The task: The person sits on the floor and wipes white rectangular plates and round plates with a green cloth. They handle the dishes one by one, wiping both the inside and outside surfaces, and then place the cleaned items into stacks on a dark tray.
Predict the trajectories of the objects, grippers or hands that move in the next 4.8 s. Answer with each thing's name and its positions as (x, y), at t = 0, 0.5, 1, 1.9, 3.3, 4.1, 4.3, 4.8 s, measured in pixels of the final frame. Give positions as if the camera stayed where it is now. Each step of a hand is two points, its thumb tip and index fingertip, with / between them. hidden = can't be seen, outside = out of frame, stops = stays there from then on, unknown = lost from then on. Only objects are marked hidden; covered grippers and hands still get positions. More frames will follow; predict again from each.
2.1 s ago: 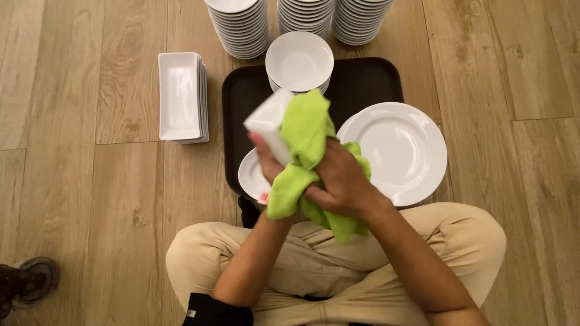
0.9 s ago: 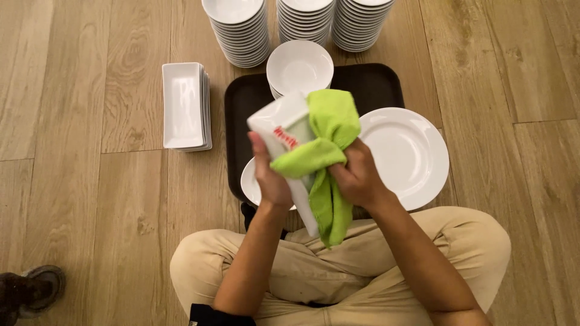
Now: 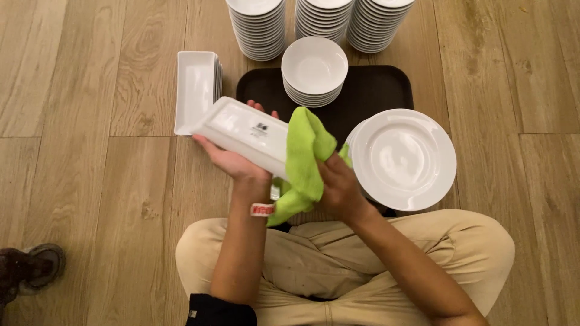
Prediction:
green cloth: (304, 163) (320, 165) (349, 126) (302, 177) (305, 202) (276, 154) (278, 156) (281, 158)
white rectangular plate: (254, 138) (276, 100) (289, 123) (296, 116) (251, 124) (250, 93) (253, 97) (253, 104)
left hand: (199, 136)/(237, 103) (242, 125)/(262, 91) (260, 116)/(297, 95) (275, 116)/(307, 105) (227, 105)/(252, 93) (246, 115)/(244, 107) (247, 118)/(248, 111) (241, 128)/(237, 119)
right hand: (290, 179)/(296, 167) (334, 135)/(329, 132) (340, 154)/(343, 133) (298, 198)/(304, 181) (275, 172)/(289, 171) (263, 112)/(279, 103) (267, 114)/(279, 107) (266, 124)/(286, 123)

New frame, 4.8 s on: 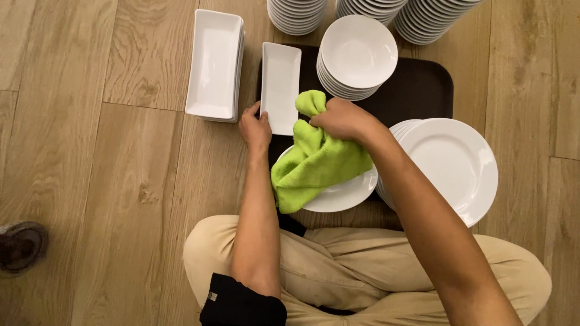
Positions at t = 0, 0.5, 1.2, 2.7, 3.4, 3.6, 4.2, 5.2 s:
green cloth: (315, 161) (318, 172) (318, 171) (311, 144) (311, 152) stops
short stack of white bowls: (357, 55) (357, 55) (357, 55) (357, 55) (357, 55) (357, 55) (356, 56) (337, 54)
left hand: (264, 114)/(259, 103) (262, 116)/(259, 105) (258, 117)/(255, 106) (256, 94)/(258, 92) (257, 98)/(254, 90) (286, 84)/(277, 71) (328, 45)/(334, 46) (291, 51)/(292, 54)
right hand: (306, 121)/(324, 120) (309, 142)/(332, 147) (307, 143)/(329, 148) (297, 87)/(306, 92) (305, 110)/(315, 112) (315, 108)/(330, 116) (394, 57)/(382, 60) (366, 65)/(360, 77)

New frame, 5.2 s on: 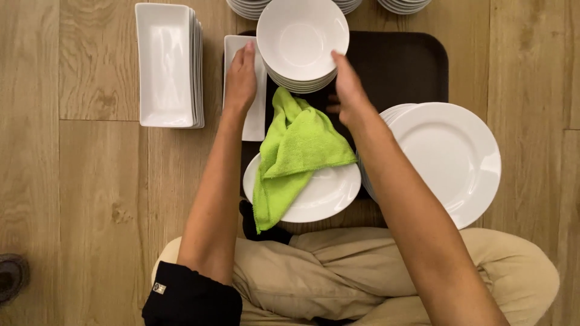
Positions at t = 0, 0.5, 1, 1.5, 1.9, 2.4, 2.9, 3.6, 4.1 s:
green cloth: (295, 152) (295, 152) (291, 155) (266, 151) (270, 151) (271, 144) (393, 139) (313, 134) (219, 104)
stack of white oval plates: (306, 186) (304, 191) (301, 192) (272, 191) (273, 192) (269, 187) (265, 179) (252, 186) (252, 186)
left hand: (247, 44)/(254, 44) (286, 143)/(265, 151) (281, 167)/(273, 165) (246, 158)/(248, 163) (246, 168)/(234, 161) (247, 151)/(234, 148) (244, 157)/(239, 138) (174, 93)/(153, 80) (164, 96)/(143, 82)
right hand: (335, 52)/(335, 63) (265, 138)/(287, 133) (280, 142)/(306, 145) (248, 141)/(282, 142) (250, 141)/(283, 142) (271, 133)/(294, 134) (429, 118)/(446, 125) (278, 115)/(293, 99) (187, 71)/(205, 80)

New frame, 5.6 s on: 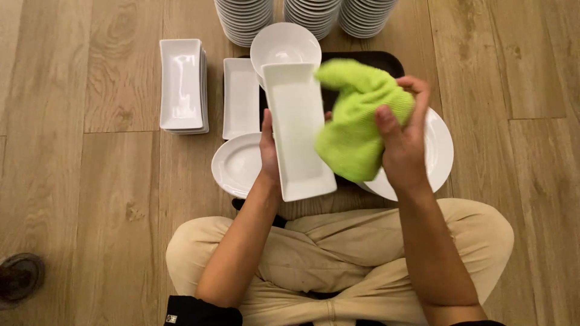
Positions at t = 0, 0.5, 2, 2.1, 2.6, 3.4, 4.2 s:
green cloth: (361, 116) (319, 133) (317, 146) (333, 141) (302, 171) (324, 184) (323, 188)
white rectangular plate: (299, 131) (300, 113) (308, 127) (316, 141) (267, 122) (293, 138) (294, 149)
left hand: (265, 111)/(316, 102) (270, 110)/(318, 102) (282, 123)/(322, 122) (297, 128)/(333, 128) (232, 109)/(286, 97) (256, 118)/(311, 113) (259, 126)/(316, 120)
right hand: (378, 104)/(398, 81) (292, 175)/(285, 136) (311, 144)/(337, 91) (305, 148)/(328, 93) (313, 207)/(278, 189) (320, 213)/(291, 191) (315, 225)/(281, 205)

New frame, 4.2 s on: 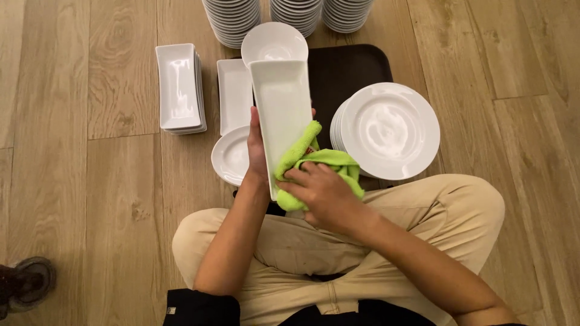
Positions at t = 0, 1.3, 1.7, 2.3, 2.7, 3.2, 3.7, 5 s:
green cloth: (315, 167) (337, 167) (304, 119) (299, 152) (334, 175) (325, 138) (324, 117) (347, 118)
white rectangular plate: (284, 125) (276, 122) (284, 133) (270, 111) (290, 121) (273, 114) (294, 131) (310, 145)
left hand: (252, 111)/(304, 103) (247, 104)/(291, 98) (262, 111)/(302, 99) (256, 112)/(284, 105) (267, 112)/(288, 104) (268, 109)/(273, 97) (313, 125)/(309, 121) (322, 154)/(319, 145)
right hand: (311, 202)/(277, 185) (330, 197)/(307, 170) (288, 110)/(294, 69) (282, 170)/(290, 152) (318, 151)/(322, 144) (301, 155)/(311, 124) (298, 91)/(309, 56) (324, 52)/(325, 68)

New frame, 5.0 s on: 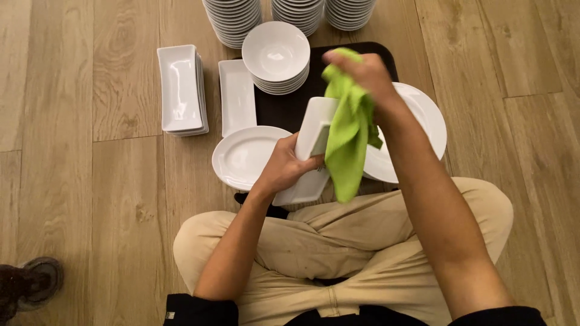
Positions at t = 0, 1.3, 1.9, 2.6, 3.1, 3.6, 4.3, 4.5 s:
green cloth: (350, 122) (325, 170) (307, 163) (291, 158) (288, 150) (288, 166) (261, 153) (268, 172)
white rectangular plate: (312, 149) (281, 132) (260, 124) (254, 113) (247, 119) (241, 125) (232, 85) (223, 93)
left hand: (324, 159)/(321, 150) (243, 114)/(288, 99) (227, 124)/(270, 103) (241, 123)/(273, 99) (239, 112)/(281, 91) (203, 117)/(246, 98) (235, 112)/(206, 86) (219, 115)/(196, 92)
right hand: (325, 55)/(327, 71) (332, 153)/(331, 150) (281, 200)/(277, 176) (256, 181)/(251, 149) (247, 130)/(244, 99) (276, 205)/(270, 176) (264, 118)/(273, 114) (253, 145)/(261, 140)

